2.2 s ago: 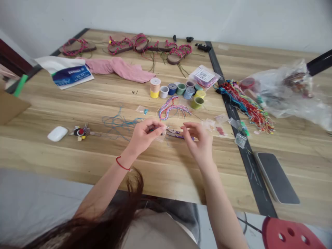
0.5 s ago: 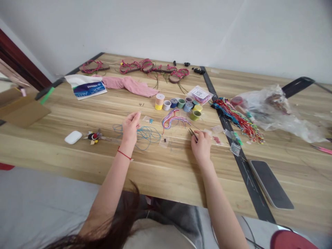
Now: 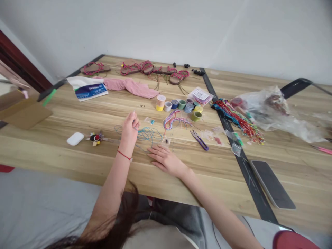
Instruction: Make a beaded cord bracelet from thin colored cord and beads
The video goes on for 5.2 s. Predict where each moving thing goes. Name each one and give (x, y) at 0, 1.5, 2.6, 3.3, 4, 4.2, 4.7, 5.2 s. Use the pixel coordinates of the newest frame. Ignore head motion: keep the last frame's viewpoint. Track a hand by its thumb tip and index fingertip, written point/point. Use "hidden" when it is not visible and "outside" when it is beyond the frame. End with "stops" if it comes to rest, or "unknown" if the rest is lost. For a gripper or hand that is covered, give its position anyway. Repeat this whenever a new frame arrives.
thin teal bracelet cord: (145, 138) (173, 140) (171, 145) stops
left hand: (136, 111)/(133, 118) (174, 134)/(171, 133) (177, 137)/(176, 140) stops
right hand: (153, 163)/(147, 157) (183, 141)/(183, 139) (174, 143)/(175, 143) stops

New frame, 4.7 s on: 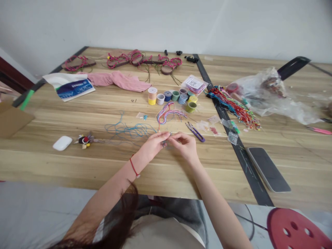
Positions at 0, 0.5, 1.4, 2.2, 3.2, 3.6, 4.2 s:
right hand: (168, 139)/(170, 140) (168, 139)/(169, 139) (168, 139)/(169, 140) (170, 137)/(171, 139) (169, 138)/(172, 131) (170, 137)/(171, 132) (172, 136)/(174, 135)

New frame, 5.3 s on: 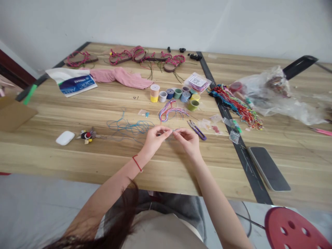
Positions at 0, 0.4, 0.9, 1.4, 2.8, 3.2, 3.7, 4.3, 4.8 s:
left hand: (172, 131)/(171, 131) (174, 132)/(171, 131) (172, 131)/(169, 130) (173, 132)/(170, 132) (172, 131)/(168, 132) (174, 131)/(169, 134) (167, 125)/(165, 129) (170, 129)/(168, 127) (174, 135)/(171, 134)

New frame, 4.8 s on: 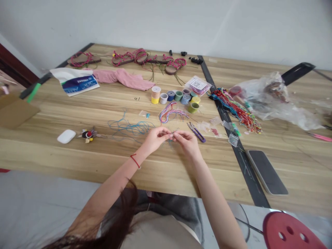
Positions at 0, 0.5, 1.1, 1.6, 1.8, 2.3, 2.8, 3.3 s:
left hand: (174, 136)/(171, 135) (172, 133)/(170, 133) (171, 131)/(168, 132) (164, 125)/(162, 127) (162, 127)/(161, 129) (165, 132)/(165, 135) (165, 135)/(165, 136) (164, 137)/(165, 136)
right hand: (174, 134)/(174, 134) (177, 131)/(173, 131) (168, 139)/(167, 135) (170, 138)/(169, 135) (176, 137)/(174, 132) (177, 134)/(174, 130) (177, 135)/(173, 131) (176, 136)/(171, 133)

